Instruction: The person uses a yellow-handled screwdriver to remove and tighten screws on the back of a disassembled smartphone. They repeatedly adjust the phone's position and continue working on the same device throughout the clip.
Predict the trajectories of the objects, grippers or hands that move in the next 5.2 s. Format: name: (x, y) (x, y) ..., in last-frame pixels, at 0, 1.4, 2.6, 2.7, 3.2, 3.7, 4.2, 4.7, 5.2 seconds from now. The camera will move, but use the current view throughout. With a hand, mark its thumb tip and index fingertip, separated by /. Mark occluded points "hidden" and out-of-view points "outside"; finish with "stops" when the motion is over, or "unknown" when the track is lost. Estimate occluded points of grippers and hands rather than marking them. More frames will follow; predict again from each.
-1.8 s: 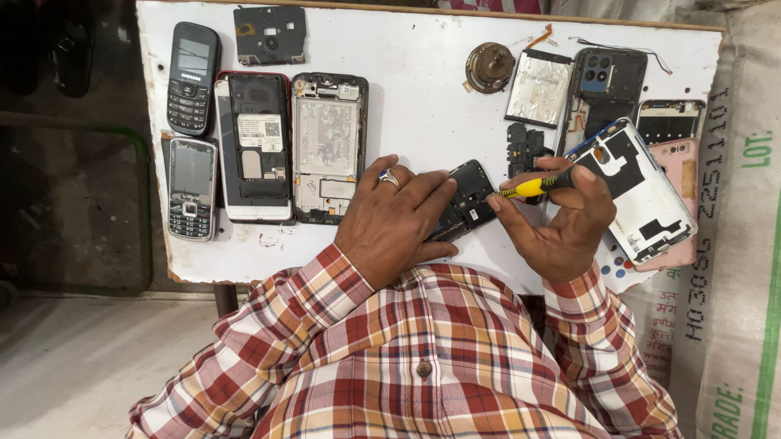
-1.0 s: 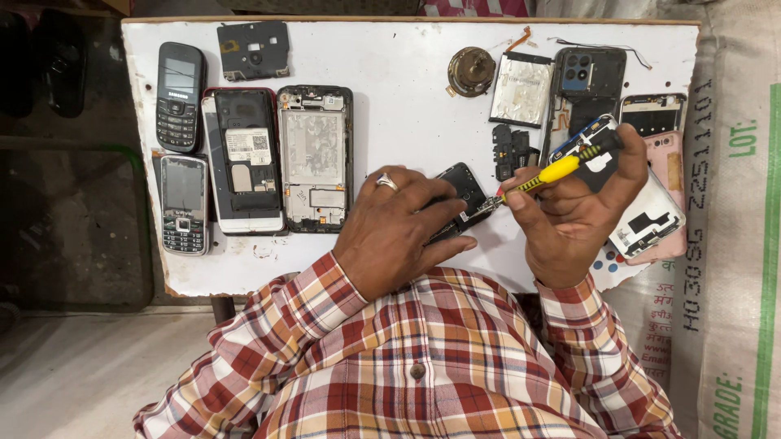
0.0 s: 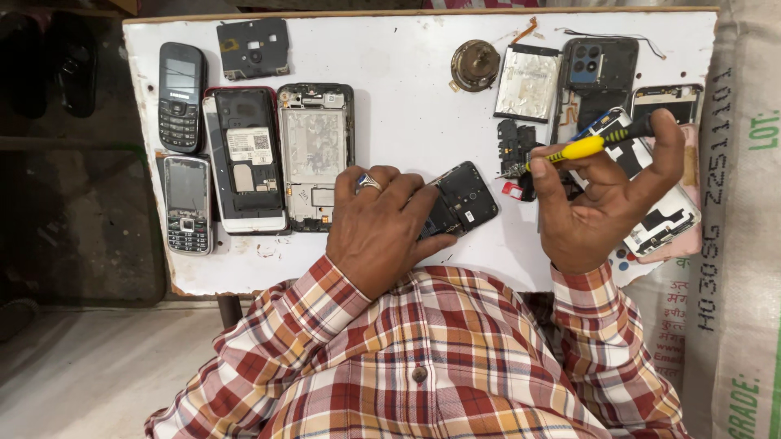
yellow and black screwdriver: (582, 148) (521, 173) (541, 157) (544, 159) (557, 152) (555, 155) (543, 161) stops
left hand: (448, 243)/(430, 193) (451, 248)/(433, 195) (448, 254)/(436, 193) stops
right hand: (543, 159)/(653, 125) (494, 185)/(543, 165) (509, 176)/(586, 131) (504, 175)/(592, 134) (515, 173)/(608, 117) (517, 177)/(604, 125) (515, 175)/(589, 133) (511, 180)/(575, 132) (509, 175)/(578, 134)

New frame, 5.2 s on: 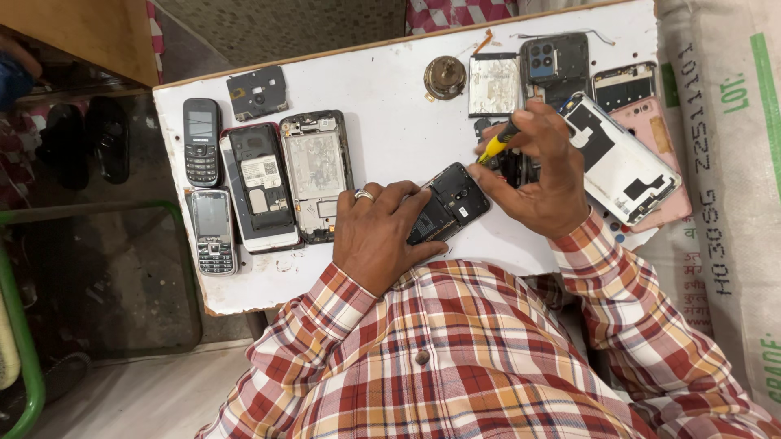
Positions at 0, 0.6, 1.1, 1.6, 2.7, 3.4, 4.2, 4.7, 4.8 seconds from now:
yellow and black screwdriver: (494, 146) (501, 143) (496, 143) (502, 142) (499, 146) (524, 138) (531, 146) (546, 122) (535, 120)
left hand: (441, 254)/(423, 195) (440, 253)/(424, 193) (440, 253)/(424, 194) (439, 251)/(423, 192) (437, 253)/(421, 196) (451, 236)/(429, 194) (447, 228)/(412, 216) (441, 240)/(418, 183) (441, 242)/(420, 184)
right hand: (477, 166)/(517, 116) (476, 160)/(531, 102) (481, 168)/(521, 110) (487, 167)/(534, 110) (481, 166)/(528, 113) (495, 170)/(568, 98) (507, 165)/(591, 101) (522, 145)/(600, 92) (513, 141)/(585, 86)

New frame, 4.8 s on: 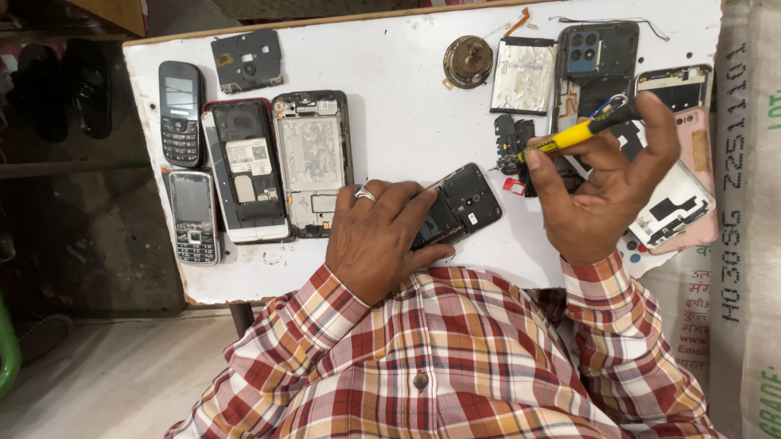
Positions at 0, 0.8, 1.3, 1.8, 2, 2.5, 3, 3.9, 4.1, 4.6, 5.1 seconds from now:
yellow and black screwdriver: (572, 137) (539, 141) (521, 153) (517, 152) (532, 145) (582, 123) (488, 146) (483, 156) (481, 158) (479, 161) (488, 159)
black smartphone with back removed: (450, 209) (453, 206) (452, 208) (450, 211) (449, 213) (445, 210) (424, 220) (423, 220) (423, 220) (421, 220) (418, 212)
right hand: (541, 154)/(640, 108) (512, 156)/(596, 110) (500, 167)/(562, 137) (495, 164)/(559, 123) (507, 166)/(580, 112) (547, 146)/(657, 90) (465, 166)/(530, 111) (462, 173)/(521, 128) (461, 175)/(517, 128) (459, 179)/(513, 134) (465, 179)/(526, 133)

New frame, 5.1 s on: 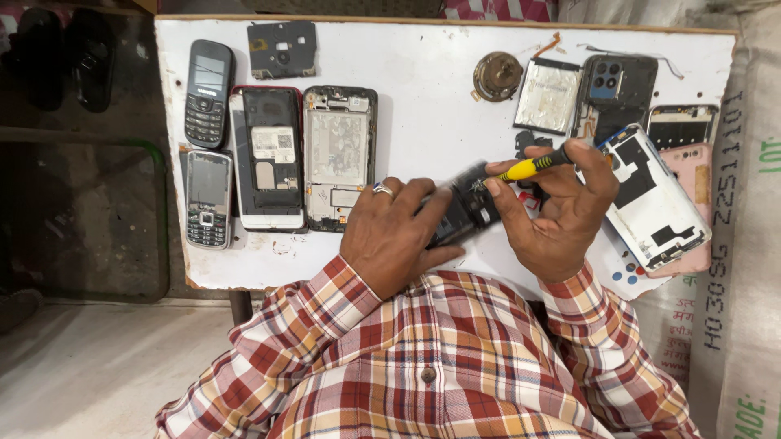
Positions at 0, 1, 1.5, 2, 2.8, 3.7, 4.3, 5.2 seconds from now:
yellow and black screwdriver: (522, 169) (556, 163) (516, 154) (550, 128) (497, 139) (498, 140) (489, 146) (486, 178)
black smartphone with back removed: (456, 212) (416, 190) (416, 190) (416, 190) (442, 200) (440, 199) (444, 197) (461, 214)
right hand: (494, 187)/(568, 147) (525, 173)/(614, 145) (487, 166)/(573, 127) (517, 140)/(598, 95) (480, 150)/(538, 115) (480, 148)/(538, 118) (473, 157)/(522, 124) (469, 188)/(507, 160)

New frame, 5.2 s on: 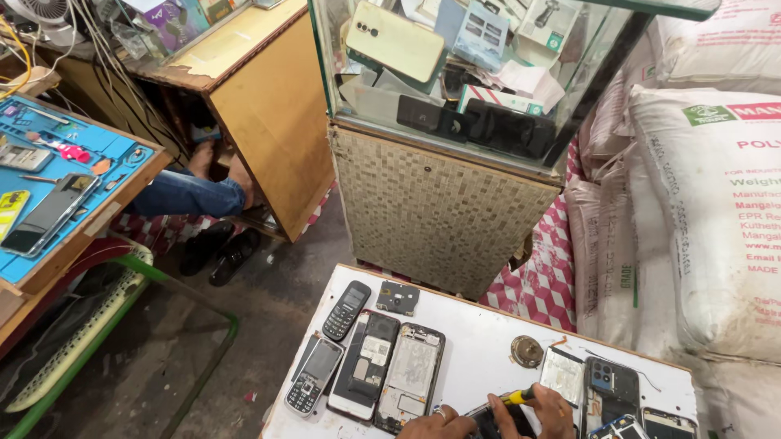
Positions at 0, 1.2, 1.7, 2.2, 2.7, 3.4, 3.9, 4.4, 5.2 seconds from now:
yellow and black screwdriver: (516, 396) (526, 402) (517, 368) (524, 364) (522, 360) (519, 358) (519, 360) (523, 360) (527, 360)
black smartphone with back removed: (491, 422) (493, 419) (481, 405) (477, 401) stops
left hand: (463, 433)/(467, 426) (472, 435)/(479, 424) outside/(458, 429) outside/(461, 418) outside/(464, 414) stops
right hand: (500, 402)/(536, 386) (505, 385)/(542, 368) (498, 379)/(542, 356) (501, 369)/(555, 353) (501, 366)/(548, 348) (501, 363)/(547, 347) (500, 364)/(544, 352) (502, 363)/(550, 345) (506, 366)/(553, 347)

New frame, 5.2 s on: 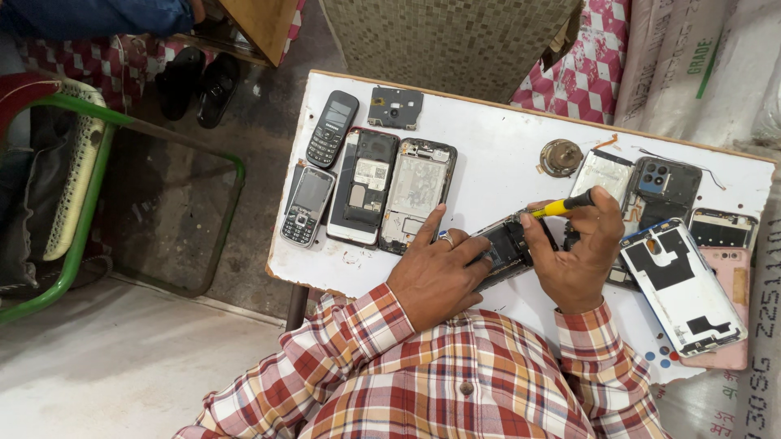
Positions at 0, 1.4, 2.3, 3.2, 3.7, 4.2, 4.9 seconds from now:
right hand: (529, 218)/(592, 188) (533, 218)/(598, 192) (534, 219)/(597, 193) (520, 223)/(584, 199) (522, 218)/(589, 193) (536, 218)/(608, 192) (532, 219)/(601, 190)

